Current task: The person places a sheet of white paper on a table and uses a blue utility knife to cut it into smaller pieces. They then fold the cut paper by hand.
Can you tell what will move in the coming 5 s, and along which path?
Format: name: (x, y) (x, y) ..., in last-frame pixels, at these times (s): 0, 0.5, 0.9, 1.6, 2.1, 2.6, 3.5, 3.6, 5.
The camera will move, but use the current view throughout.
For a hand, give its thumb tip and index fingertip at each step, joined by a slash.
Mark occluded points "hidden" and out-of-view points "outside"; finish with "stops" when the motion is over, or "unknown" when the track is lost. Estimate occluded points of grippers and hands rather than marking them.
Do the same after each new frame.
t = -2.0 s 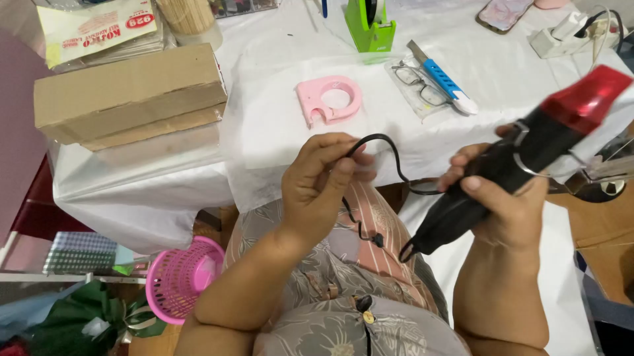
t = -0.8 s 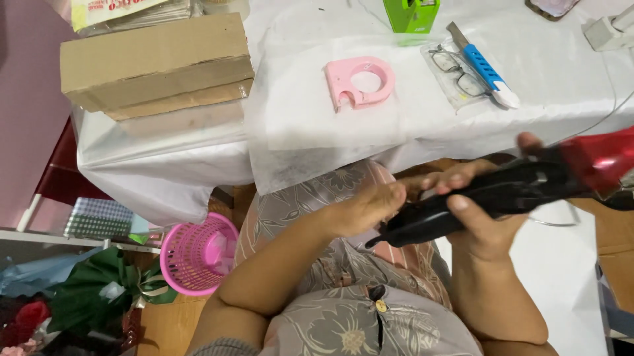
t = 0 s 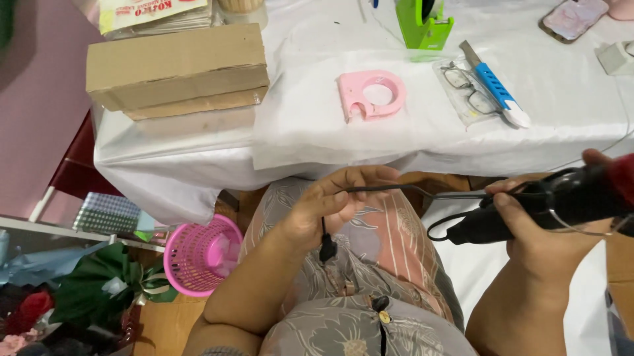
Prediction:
black and red heat gun with cord: (560, 203) (478, 195) (436, 189) (435, 165) (391, 173) (392, 155) (609, 51) (621, 13) outside
left hand: (349, 198)/(361, 198) (386, 215)/(407, 192) (399, 221)/(396, 191) (408, 227)/(384, 144) (407, 206)/(411, 149) (428, 179)/(434, 170) (331, 126)/(306, 96) (311, 120)/(295, 97) unknown
right hand: (500, 192)/(586, 157) (426, 219)/(460, 165) (387, 204)/(424, 162) (377, 183)/(399, 157) (366, 211)/(393, 135) (380, 217)/(406, 144) (553, 92)/(601, 62) (583, 70)/outside outside

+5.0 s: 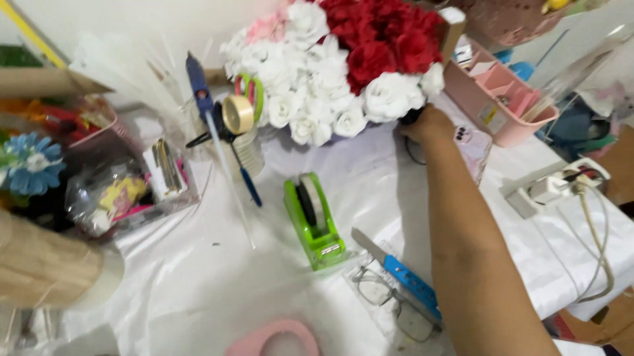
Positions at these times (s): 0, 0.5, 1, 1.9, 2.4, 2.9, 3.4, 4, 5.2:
black and red heat gun with cord: (409, 117) (383, 129) (391, 140) stops
pink tape dispenser: (274, 341) (274, 341) (274, 341) (274, 341) (303, 330) outside outside outside outside
right hand: (396, 132)/(426, 114) (369, 140)/(393, 115) (426, 116)/(431, 97) outside (337, 351)/(326, 343) outside outside outside outside

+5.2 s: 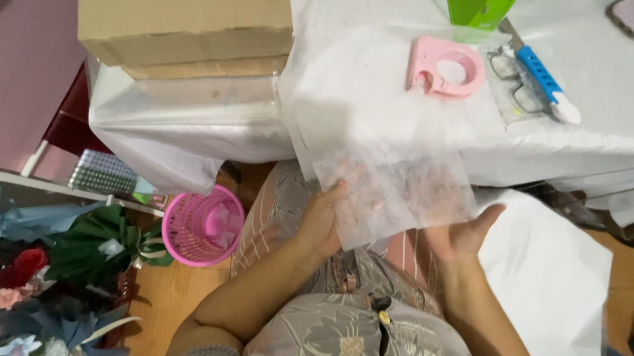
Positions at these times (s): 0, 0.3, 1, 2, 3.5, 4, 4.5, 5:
thin white paper sheet: (386, 173) (373, 170) (379, 169) (370, 173) (443, 175) (447, 166) (452, 128) (500, 147)
left hand: (347, 176)/(361, 168) (350, 187)/(356, 176) (356, 192)/(359, 181) (379, 182)/(382, 172) (383, 207)/(402, 192) (372, 199)/(380, 221) (375, 193)/(388, 158) (366, 156)/(350, 113)
right hand: (503, 200)/(445, 161) (417, 203)/(413, 190) (424, 208)/(439, 177) (371, 244)/(374, 206) (455, 193)/(499, 149) (461, 187)/(495, 143) (461, 168)/(518, 126) (525, 129)/(598, 85)

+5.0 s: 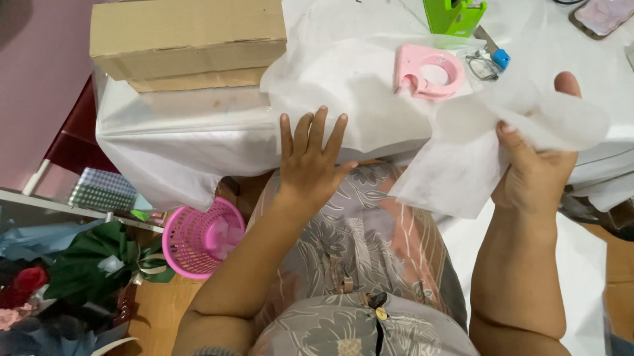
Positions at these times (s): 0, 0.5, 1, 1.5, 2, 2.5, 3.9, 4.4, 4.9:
thin white paper sheet: (485, 143) (377, 92) (354, 107) (356, 109) (357, 105) (359, 106) (360, 108) (358, 114) (358, 114)
blue and white utility knife: (502, 59) (502, 59) (502, 59) (502, 59) (502, 59) (502, 59) (502, 59) (502, 59) (513, 72)
left hand: (361, 158)/(343, 119) (307, 176)/(324, 151) (341, 136)/(331, 138) (348, 111)/(334, 89) (340, 105)/(333, 84) (344, 106)/(335, 82) (350, 117)/(340, 86) stops
right hand: (505, 123)/(567, 81) (397, 83)/(423, 45) (381, 98)/(403, 63) (376, 102)/(398, 66) (388, 114)/(399, 94) (385, 113)/(397, 95) (380, 107)/(392, 87) (430, 85)/(430, 66) (527, 91)/(533, 71)

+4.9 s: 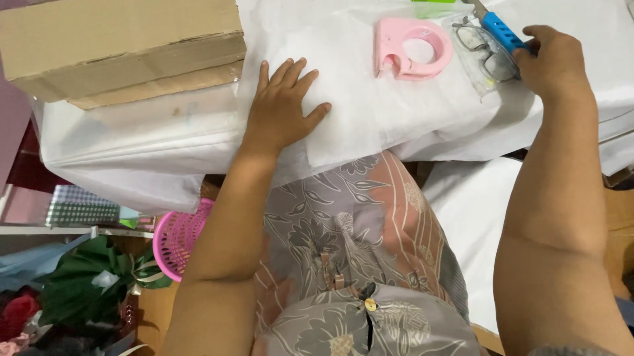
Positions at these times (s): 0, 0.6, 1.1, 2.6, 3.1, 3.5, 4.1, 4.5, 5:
blue and white utility knife: (505, 35) (462, 152) (393, 206) (389, 187) (395, 177) (394, 167) (392, 178) (402, 179) (392, 167)
left hand: (327, 107)/(314, 73) (324, 105)/(310, 73) (323, 106)/(310, 72) (348, 104)/(319, 65) (350, 103)/(335, 71) (358, 104)/(341, 70) (364, 105)/(342, 66) stops
right hand: (520, 53)/(526, 30) (459, 181)/(463, 166) (392, 221)/(394, 217) (384, 198)/(389, 196) (392, 191)/(391, 174) (389, 186)/(400, 154) (388, 195)/(395, 164) (399, 196)/(405, 165) (390, 181)/(395, 151)

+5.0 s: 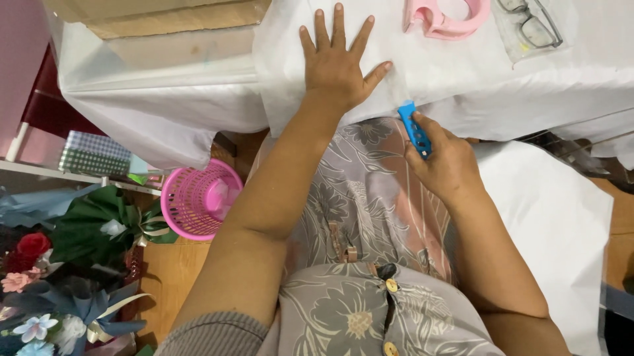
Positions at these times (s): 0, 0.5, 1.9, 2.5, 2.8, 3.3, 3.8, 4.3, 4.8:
blue and white utility knife: (414, 130) (426, 132) (424, 101) (429, 89) (417, 73) (426, 71) (418, 58) (412, 41) (420, 31)
right hand: (410, 145)/(418, 114) (423, 151)/(428, 117) (425, 118)/(431, 90) (433, 108)/(437, 79) (418, 89)/(422, 64) (431, 87)/(433, 61) (420, 75)/(425, 47) (418, 56)/(418, 31) (428, 46)/(426, 24)

